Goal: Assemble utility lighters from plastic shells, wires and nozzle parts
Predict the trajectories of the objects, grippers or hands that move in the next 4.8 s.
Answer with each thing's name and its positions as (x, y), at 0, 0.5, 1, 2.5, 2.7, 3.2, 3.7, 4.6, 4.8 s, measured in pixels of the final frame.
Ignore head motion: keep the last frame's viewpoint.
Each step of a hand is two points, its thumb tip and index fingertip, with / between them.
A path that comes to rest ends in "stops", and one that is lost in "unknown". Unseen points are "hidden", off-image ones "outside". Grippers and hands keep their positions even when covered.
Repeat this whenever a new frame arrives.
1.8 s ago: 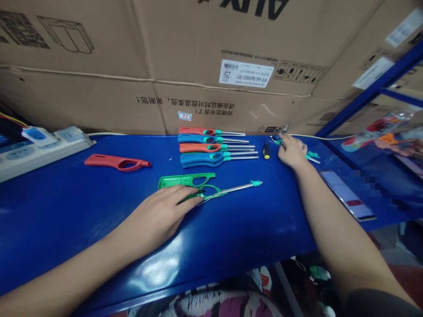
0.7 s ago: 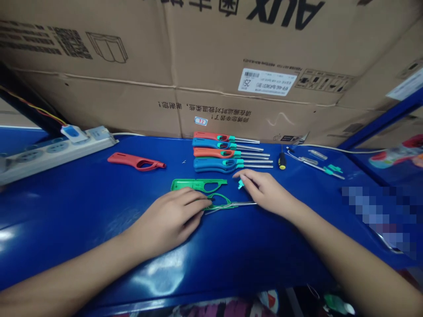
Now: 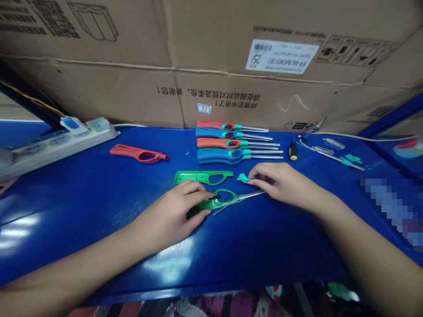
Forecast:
green lighter body with metal nozzle: (217, 202) (214, 207) (212, 210) (212, 209) (212, 208) (211, 207) (211, 204) (210, 200) (211, 199)
small teal trigger piece: (243, 179) (225, 200) (221, 205) (223, 207) (222, 209) (221, 208) (220, 205) (216, 198) (217, 197)
teal nozzle collar: hidden hidden (283, 191) (279, 193) (278, 190) (278, 190) (280, 190) (275, 187) (276, 187)
left hand: (209, 208)/(218, 197) (208, 214)/(217, 202) (211, 214)/(218, 205) (218, 213)/(218, 210) (216, 212)/(215, 213) (220, 213)/(218, 209) (215, 208)/(215, 208) (203, 210)/(206, 198) (204, 208)/(208, 197)
right hand: (251, 181)/(251, 183) (233, 200)/(233, 203) (235, 206)/(233, 209) (229, 213)/(229, 207) (229, 213)/(226, 203) (229, 211)/(222, 199) (229, 212)/(221, 194) (328, 147)/(334, 143) (330, 141)/(332, 136)

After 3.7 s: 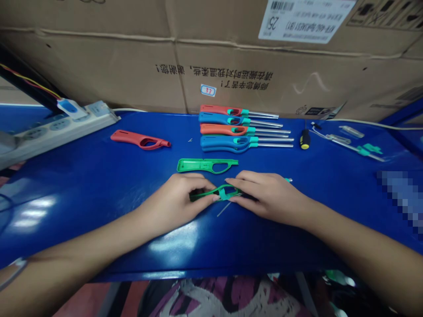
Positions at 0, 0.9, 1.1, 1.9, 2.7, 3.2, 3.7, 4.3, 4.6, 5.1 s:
green lighter body with metal nozzle: (214, 193) (213, 189) (214, 188) (217, 182) (224, 181) stops
small teal trigger piece: (223, 194) (219, 187) (220, 186) (223, 181) (223, 179) stops
clear lighter gas tank: (340, 139) (340, 139) (340, 139) (340, 139) (216, 173) (205, 170) (208, 183) stops
left hand: (218, 197)/(218, 197) (206, 198)/(209, 187) (207, 197)/(211, 186) (209, 190)/(216, 181) (221, 179)/(229, 181) (215, 168)/(209, 173) (217, 185)/(220, 183) stops
right hand: (233, 201)/(224, 183) (343, 135)/(351, 131) (347, 129)/(350, 122) unknown

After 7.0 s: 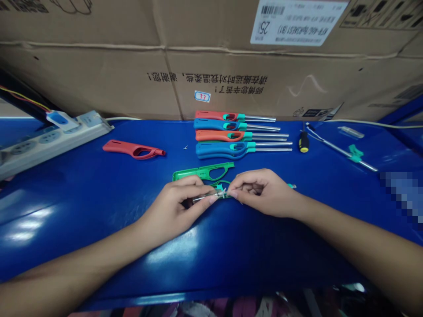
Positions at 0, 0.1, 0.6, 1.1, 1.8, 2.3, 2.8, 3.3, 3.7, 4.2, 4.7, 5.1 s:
green lighter body with metal nozzle: (221, 193) (221, 193) (221, 193) (221, 193) (221, 193) (221, 193) (221, 193) (221, 193) (218, 194) (216, 193) (213, 194) (206, 194)
clear lighter gas tank: (206, 196) (206, 196) (207, 197) (208, 196) (207, 195) (210, 192) (211, 193) (209, 192) (202, 186) (201, 190) stops
left hand: (216, 198)/(222, 195) (216, 199)/(222, 197) (218, 199)/(224, 198) (218, 199)/(224, 195) (218, 197)/(222, 188) (218, 196)/(223, 186) (219, 197)/(225, 186) (218, 194)/(224, 187) (208, 191)/(213, 181) (202, 198)/(206, 192) (201, 196)/(206, 196) (199, 196)/(206, 195)
right hand: (230, 195)/(229, 198) (229, 195)/(230, 198) (229, 194)/(230, 198) (229, 194)/(230, 197) (228, 192)/(230, 191) (228, 190)/(230, 191) (227, 188)/(228, 191) (227, 190)/(228, 192) (232, 180)/(230, 184) (233, 180)/(230, 183) (233, 181)/(230, 186) (230, 212)/(209, 200)

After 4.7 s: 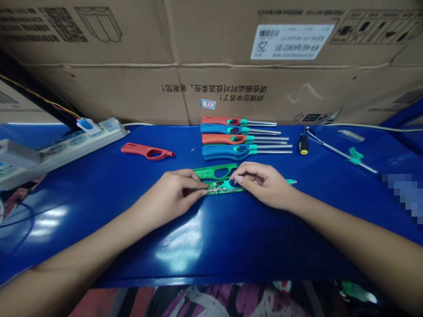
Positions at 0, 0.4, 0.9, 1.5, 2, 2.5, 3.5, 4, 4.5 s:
green lighter shell half: (210, 173) (210, 173) (210, 173) (210, 173) (209, 172) (220, 169) (220, 189) stops
left hand: (207, 192)/(211, 192) (205, 192)/(211, 192) (204, 191)/(209, 190) (212, 198)/(221, 192) (213, 201)/(225, 194) (211, 193)/(222, 186) (207, 199)/(210, 188) stops
right hand: (236, 179)/(233, 183) (233, 206)/(215, 195) (234, 214)/(213, 197) (237, 190)/(234, 190) (247, 178)/(227, 176) (240, 178)/(239, 178) (235, 198)/(229, 184) stops

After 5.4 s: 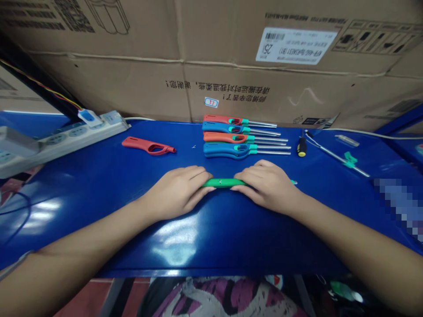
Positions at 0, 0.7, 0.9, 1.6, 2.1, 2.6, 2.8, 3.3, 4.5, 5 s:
green lighter body with metal nozzle: (221, 185) (220, 198) (218, 188) (210, 169) (215, 174) (213, 177) (212, 180) (212, 186) (220, 189) (217, 192)
green lighter shell half: (221, 181) (219, 195) (217, 185) (209, 167) (214, 172) (212, 175) (210, 179) (210, 184) (218, 186) (215, 191)
teal nozzle collar: (293, 182) (300, 183) (294, 178) hidden hidden (239, 174) (239, 179) (237, 184) (247, 184) (249, 186)
black and yellow screwdriver: (301, 145) (301, 145) (301, 145) (301, 145) (301, 145) (301, 145) (301, 145) (301, 145) (328, 130) (208, 160)
left hand: (213, 190)/(213, 183) (220, 205)/(217, 193) (213, 198)/(212, 185) (202, 176)/(205, 168) (203, 181)/(207, 171) (208, 185)/(210, 182) (210, 186)/(197, 197) (209, 193)/(209, 193) (198, 196)/(204, 183) (206, 200)/(206, 191)
right hand: (233, 189)/(233, 182) (234, 201)/(225, 191) (238, 189)/(230, 180) (252, 170)/(250, 157) (244, 172)/(242, 168) (239, 181)/(235, 172) (240, 183)/(236, 177) (239, 187)/(234, 184) (317, 125)/(315, 123) (205, 165)/(201, 155)

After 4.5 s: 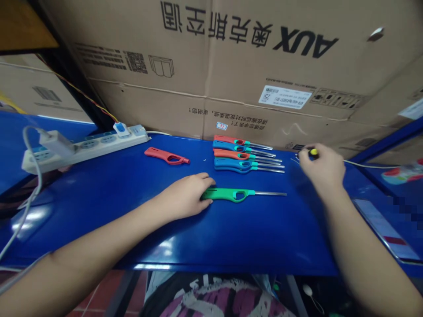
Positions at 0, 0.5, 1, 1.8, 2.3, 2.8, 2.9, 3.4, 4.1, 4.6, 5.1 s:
green lighter body with metal nozzle: (229, 195) (226, 199) (233, 199) (238, 194) (238, 195) (238, 195) (238, 195) (239, 194) (237, 196) (246, 203) (244, 204)
green lighter shell half: (227, 193) (225, 197) (232, 197) (237, 193) (237, 193) (237, 193) (237, 194) (237, 192) (236, 194) (244, 202) (243, 202)
small teal trigger piece: (235, 195) (238, 197) (241, 199) (245, 194) (246, 194) (245, 193) (245, 194) (245, 195) (244, 196) hidden hidden
teal nozzle collar: (251, 192) (253, 194) (256, 195) (262, 190) (262, 190) (262, 190) (262, 191) hidden hidden hidden hidden
black and yellow screwdriver: (311, 154) (223, 170) (243, 160) (265, 168) (264, 167) (265, 169) (265, 170) (270, 172) (273, 166) (262, 179) (258, 181)
left hand: (210, 200)/(215, 190) (218, 204)/(216, 197) (220, 204)/(222, 197) (229, 189)/(229, 191) (229, 191)/(230, 192) (230, 192)/(231, 195) (230, 193)/(231, 196) (236, 208)/(237, 212) (221, 204)/(229, 186) (238, 215)/(242, 201) (238, 215)/(242, 201)
right hand: (303, 150)/(301, 148) (221, 173)/(217, 166) (250, 157)/(242, 157) (278, 150)/(267, 161) (274, 150)/(264, 161) (277, 150)/(266, 163) (277, 152)/(267, 163) (272, 169)/(275, 147) (265, 172)/(284, 143) (252, 187)/(265, 159) (248, 194)/(264, 164)

